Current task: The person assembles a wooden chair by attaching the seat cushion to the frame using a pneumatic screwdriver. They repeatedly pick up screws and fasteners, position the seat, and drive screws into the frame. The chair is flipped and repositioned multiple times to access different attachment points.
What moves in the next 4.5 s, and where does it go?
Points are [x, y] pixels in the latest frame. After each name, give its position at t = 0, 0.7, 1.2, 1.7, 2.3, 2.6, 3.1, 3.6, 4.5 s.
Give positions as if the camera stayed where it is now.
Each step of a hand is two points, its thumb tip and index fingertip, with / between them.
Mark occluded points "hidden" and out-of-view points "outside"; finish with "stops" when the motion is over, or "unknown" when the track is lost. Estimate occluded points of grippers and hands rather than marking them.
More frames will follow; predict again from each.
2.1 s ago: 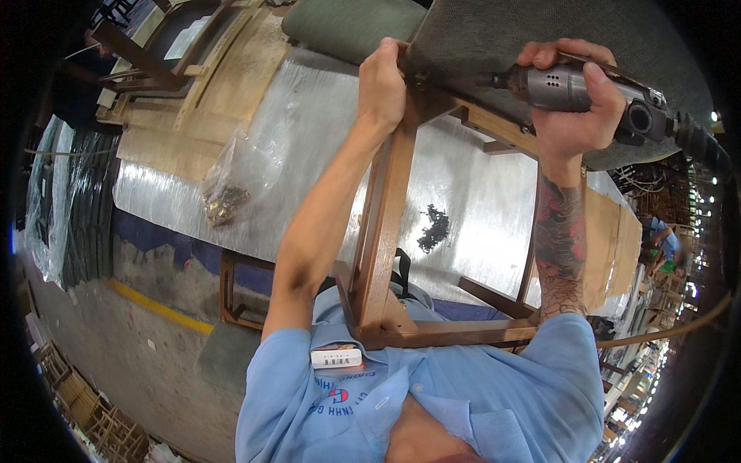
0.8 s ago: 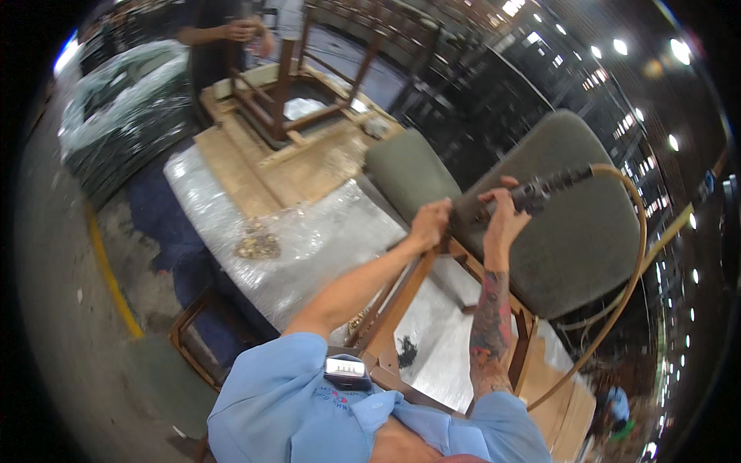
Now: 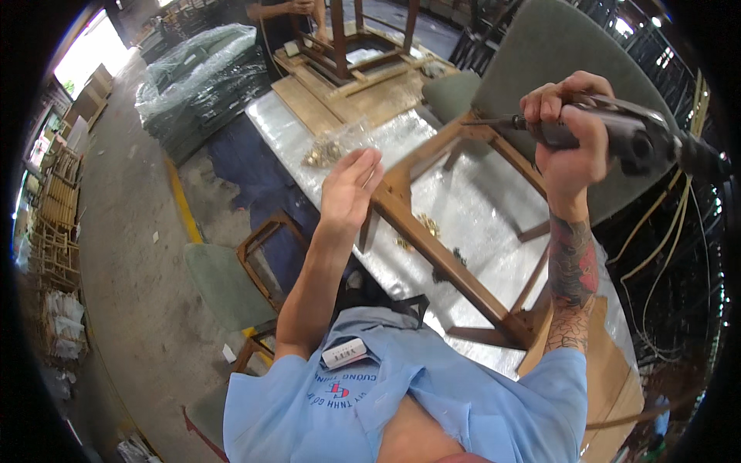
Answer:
grey pneumatic screwdriver: [602, 130] [633, 307] [641, 299] [639, 304] [636, 306] [645, 291] [649, 215] [631, 205] [618, 181]
small black screw: hidden [530, 212] [543, 212] [541, 218] [544, 223] hidden hidden hidden hidden
left hand: [368, 156]/[366, 151] [524, 200]/[526, 198] [540, 198]/[542, 197] [538, 206]/[540, 206] [545, 212]/[539, 210] [558, 224]/[555, 228] [502, 292]/[483, 316] [420, 282]/[418, 287] [436, 262]/[433, 261]
right hand: [568, 111]/[564, 80] [611, 320]/[632, 285] [625, 316]/[647, 284] [623, 322]/[647, 288] [621, 326]/[643, 294] [647, 309]/[662, 275] [647, 201]/[647, 197] [640, 186]/[639, 185] [602, 174]/[613, 178]

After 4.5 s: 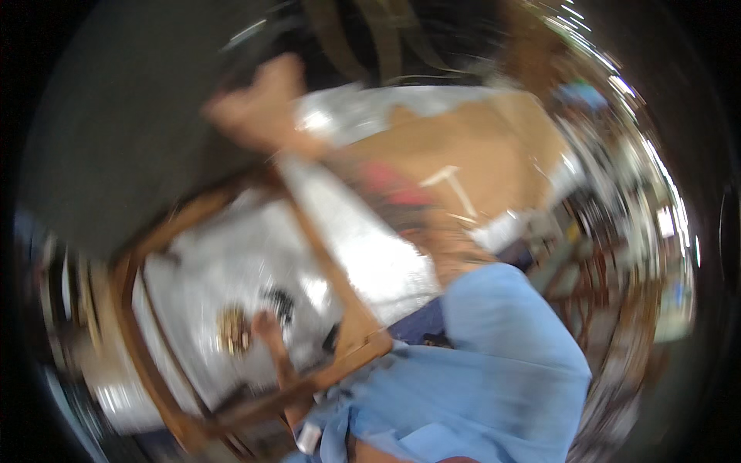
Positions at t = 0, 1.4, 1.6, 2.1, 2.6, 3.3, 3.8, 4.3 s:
grey pneumatic screwdriver: [245, 79] [290, 177] [302, 161] [197, 118] [156, 126] [139, 147] [161, 117] [196, 100]
orange and white cigarette pack: [308, 438] [308, 438] [308, 438] [308, 438] [308, 438] [339, 455] outside [170, 397]
left hand: [273, 308]/[271, 309] [246, 223]/[250, 216] [242, 226]/[246, 220] [268, 301]/[273, 293] outside/[302, 458] outside/[275, 460] outside [132, 436]/[133, 419]
right hand: [219, 109]/[238, 85] [267, 139]/[256, 132] [303, 126]/[272, 128] [175, 82]/[170, 83] [123, 134]/[127, 140] [118, 149]/[127, 162] [138, 131]/[146, 118] [186, 96]/[176, 86]

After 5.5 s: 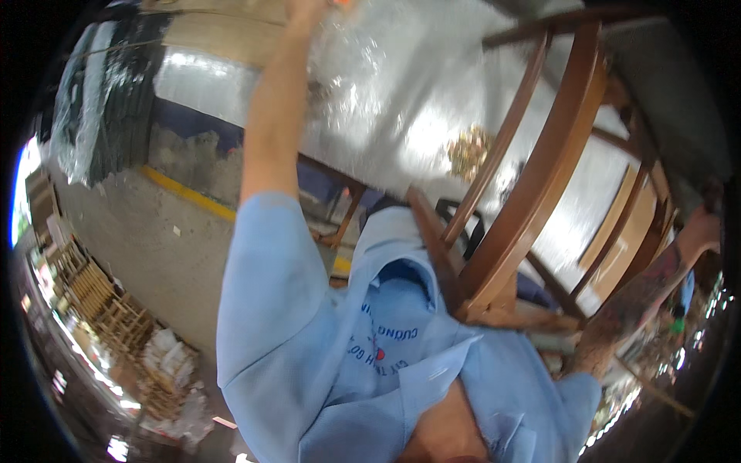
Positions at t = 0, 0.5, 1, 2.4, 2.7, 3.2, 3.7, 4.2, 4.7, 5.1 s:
orange and white cigarette pack: [343, 3] outside outside stops
blue lighter: hidden hidden hidden [246, 452] hidden outside [382, 402] [383, 407] [384, 413] [378, 425]
left hand: outside outside [365, 305]/[372, 286] [342, 176]/[352, 180] [314, 211]/[327, 217] outside outside outside outside outside

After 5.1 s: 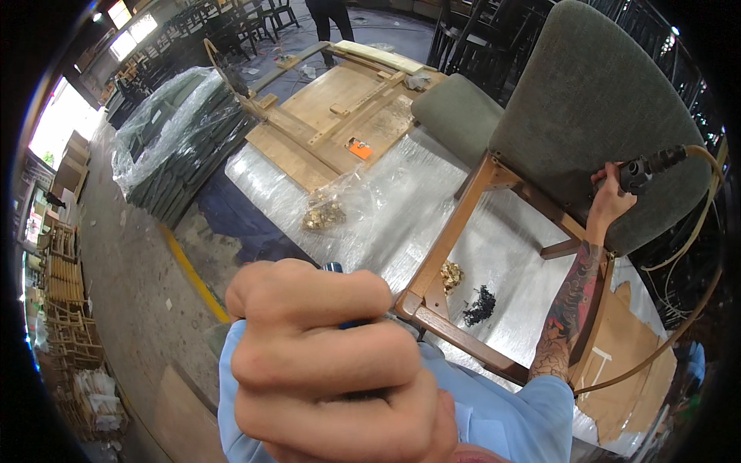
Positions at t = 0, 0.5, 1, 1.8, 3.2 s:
grey pneumatic screwdriver: [633, 172] [631, 171] [637, 209] [649, 226] [638, 186]
blue lighter: [332, 270] [343, 173] [349, 133] hidden [362, 140]
left hand: [420, 402]/[425, 395] [425, 355]/[405, 261] [348, 127]/[347, 128] [374, 160]/[363, 137] [360, 334]/[387, 344]
right hand: [610, 164]/[611, 163] [607, 162]/[609, 161] [631, 194]/[634, 190] [658, 209]/[654, 206] [617, 173]/[619, 171]

